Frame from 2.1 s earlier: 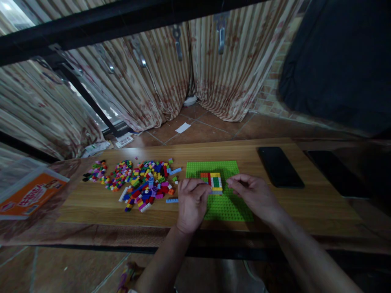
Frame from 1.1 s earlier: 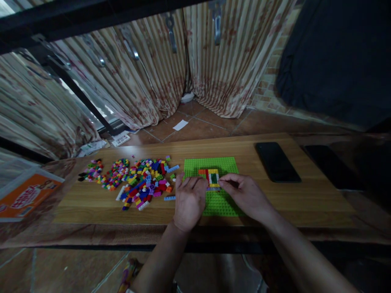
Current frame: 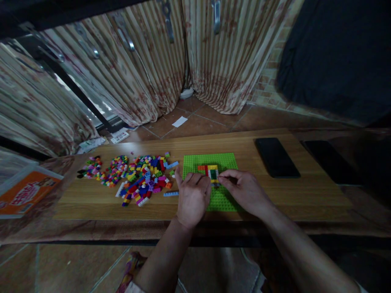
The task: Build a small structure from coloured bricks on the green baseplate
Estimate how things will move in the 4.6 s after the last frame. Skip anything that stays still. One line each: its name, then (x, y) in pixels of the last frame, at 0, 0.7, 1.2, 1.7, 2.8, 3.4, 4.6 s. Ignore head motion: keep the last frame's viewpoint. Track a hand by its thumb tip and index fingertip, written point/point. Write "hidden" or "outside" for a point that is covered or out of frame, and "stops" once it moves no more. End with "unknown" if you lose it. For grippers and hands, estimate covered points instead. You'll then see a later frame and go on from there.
left hand: (209, 182)/(212, 186) (207, 180)/(210, 184) (206, 179)/(208, 185) (207, 179)/(209, 185) (206, 181)/(209, 178) (204, 182)/(210, 178) (199, 186)/(205, 178)
right hand: (220, 178)/(216, 182) (220, 178)/(216, 181) (220, 178)/(216, 180) (220, 180)/(214, 181) (212, 182)/(206, 181) (210, 180)/(207, 181) (208, 181)/(206, 183)

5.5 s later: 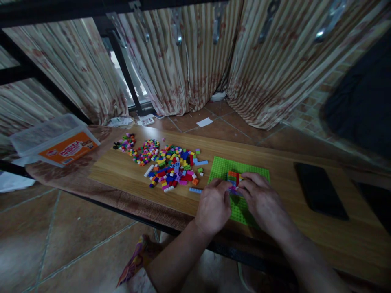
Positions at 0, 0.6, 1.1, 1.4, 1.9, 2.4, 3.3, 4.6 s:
left hand: (227, 192)/(237, 188) (226, 193)/(235, 188) (227, 191)/(236, 188) (227, 191)/(236, 188) (228, 191)/(238, 187) (230, 194)/(236, 188) (215, 186)/(221, 179) (194, 168)/(199, 168)
right hand: (238, 187)/(237, 191) (238, 189)/(237, 194) (238, 186)/(237, 190) (237, 186)/(235, 190) (244, 184)/(240, 182) (244, 184)/(244, 174) (242, 182)/(242, 176) (255, 176)/(251, 173)

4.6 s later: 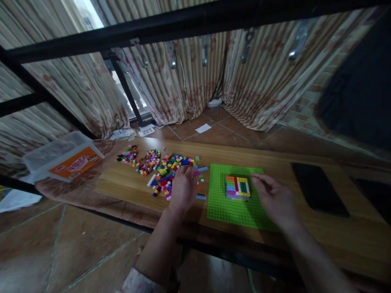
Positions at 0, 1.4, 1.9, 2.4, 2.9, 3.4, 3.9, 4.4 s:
long light blue brick: (200, 197) (200, 197) (200, 197) (200, 197) (200, 197) (200, 197) (203, 196) (228, 194)
magenta brick: (196, 173) (251, 198) (245, 196) stops
left hand: (195, 175)/(199, 175) (222, 188)/(227, 185) (227, 191)/(229, 186) (241, 191)/(227, 177) (238, 189)/(227, 177) (197, 189)/(200, 188) (199, 196)/(204, 200) (222, 194)/(226, 194)
right hand: (253, 179)/(249, 177) (253, 198)/(251, 199) (248, 197)/(247, 200) (248, 196)/(250, 199) (247, 196)/(250, 199) (256, 184)/(258, 186) stops

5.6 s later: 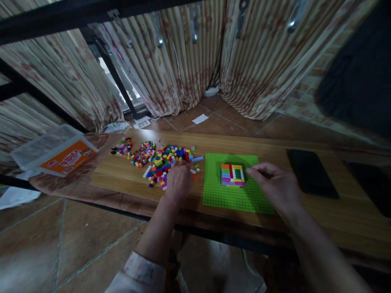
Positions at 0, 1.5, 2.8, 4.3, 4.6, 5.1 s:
white brick: hidden hidden (203, 187) (195, 180) (195, 179) hidden
left hand: (189, 172)/(193, 172) (193, 171)/(195, 172) (177, 171)/(184, 173) (156, 167)/(159, 162) (157, 166)/(160, 162) (187, 170)/(191, 168)
right hand: (248, 170)/(249, 173) (247, 170)/(247, 174) (226, 179)/(226, 178) (189, 189)/(188, 192) (190, 188)/(188, 190) (193, 179)/(195, 162)

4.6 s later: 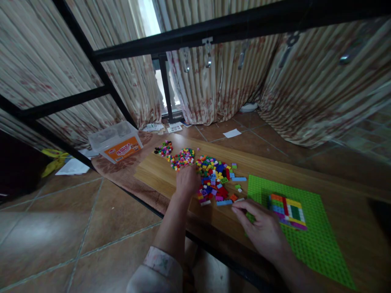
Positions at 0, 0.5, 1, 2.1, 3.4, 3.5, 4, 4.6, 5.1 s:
yellow brick: hidden (245, 188) (252, 200) (287, 194) (259, 211) (242, 214) (225, 208) stops
lime green brick: hidden (235, 188) hidden hidden (226, 181) stops
left hand: (196, 174)/(198, 170) (244, 191)/(244, 189) (258, 191)/(251, 203) (230, 183)/(229, 182) (224, 175)/(229, 167) (208, 168)/(210, 161) (197, 166)/(199, 160) stops
right hand: (235, 209)/(232, 211) (245, 203)/(249, 183) (248, 206)/(249, 193) (286, 200)/(284, 183) (266, 214)/(262, 210) (248, 216)/(243, 215) (236, 205)/(230, 204) (234, 206)/(230, 205) (232, 204)/(225, 201)

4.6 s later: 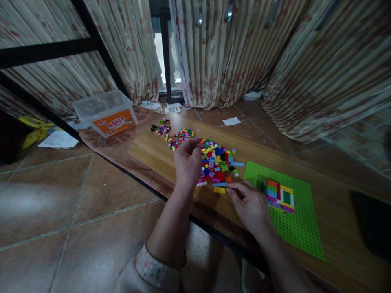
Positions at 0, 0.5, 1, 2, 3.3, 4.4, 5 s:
long light blue brick: (220, 185) (217, 184) (232, 178) (270, 202) (271, 200) (215, 185) (215, 185)
white brick: (238, 183) (238, 183) (238, 183) (238, 183) (238, 183) (238, 183) (229, 187)
left hand: (200, 148)/(203, 141) (199, 147)/(200, 140) (233, 166)/(230, 164) (256, 195)/(261, 194) (262, 198)/(269, 199) (206, 168)/(212, 168) (205, 162)/(209, 164)
right hand: (230, 188)/(226, 187) (227, 186)/(221, 183) (242, 184)/(236, 180) (284, 208)/(280, 206) (288, 207)/(286, 205) (247, 193)/(239, 188) (233, 192)/(225, 185)

